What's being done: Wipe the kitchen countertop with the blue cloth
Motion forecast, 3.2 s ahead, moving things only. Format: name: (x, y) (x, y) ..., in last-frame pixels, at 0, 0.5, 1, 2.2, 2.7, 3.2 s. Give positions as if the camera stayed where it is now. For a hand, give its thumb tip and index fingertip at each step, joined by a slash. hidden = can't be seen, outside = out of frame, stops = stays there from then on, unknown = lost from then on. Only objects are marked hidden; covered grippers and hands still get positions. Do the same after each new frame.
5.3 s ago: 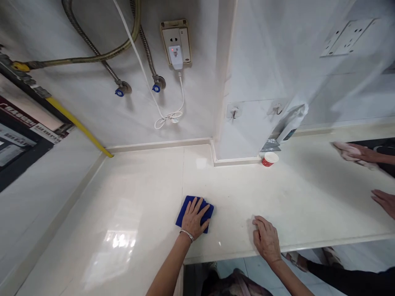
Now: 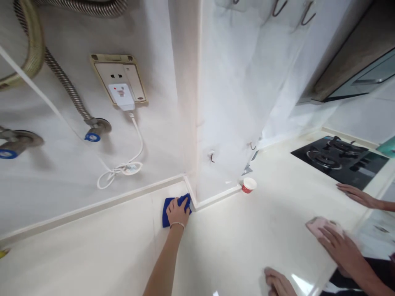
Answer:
blue cloth: (177, 210) (235, 282) outside (181, 233) (177, 201) (173, 213)
left hand: (185, 209)/(186, 200) outside/(255, 280) outside (192, 229)/(188, 215) (186, 195)/(183, 187) (184, 207)/(181, 198)

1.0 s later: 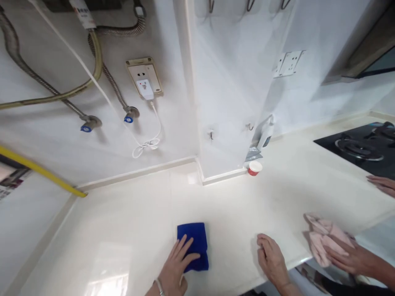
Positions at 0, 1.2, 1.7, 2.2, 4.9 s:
blue cloth: (193, 246) (191, 197) (189, 175) (185, 182) (242, 229)
left hand: (182, 275)/(199, 254) (199, 195)/(197, 185) (197, 171)/(195, 165) (194, 179)/(192, 172) unknown

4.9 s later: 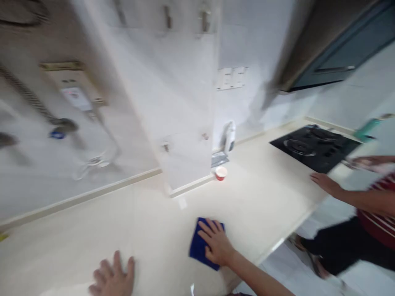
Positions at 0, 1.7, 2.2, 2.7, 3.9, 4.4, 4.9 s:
blue cloth: (207, 243) (112, 209) (135, 216) (153, 259) (159, 264) (156, 274) (152, 259)
right hand: (207, 252)/(197, 234) (108, 215)/(100, 210) (124, 225)/(127, 209) (143, 271)/(142, 247) (214, 259)/(208, 256) stops

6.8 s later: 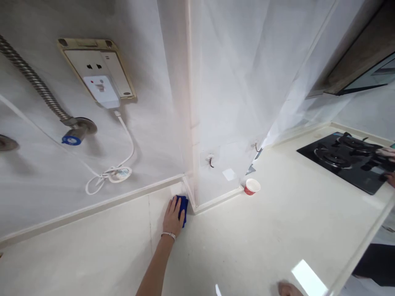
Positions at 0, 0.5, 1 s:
blue cloth: (181, 210) (181, 188) (182, 197)
left hand: (183, 210)/(181, 198) (183, 189)/(181, 182) (184, 195)/(183, 189)

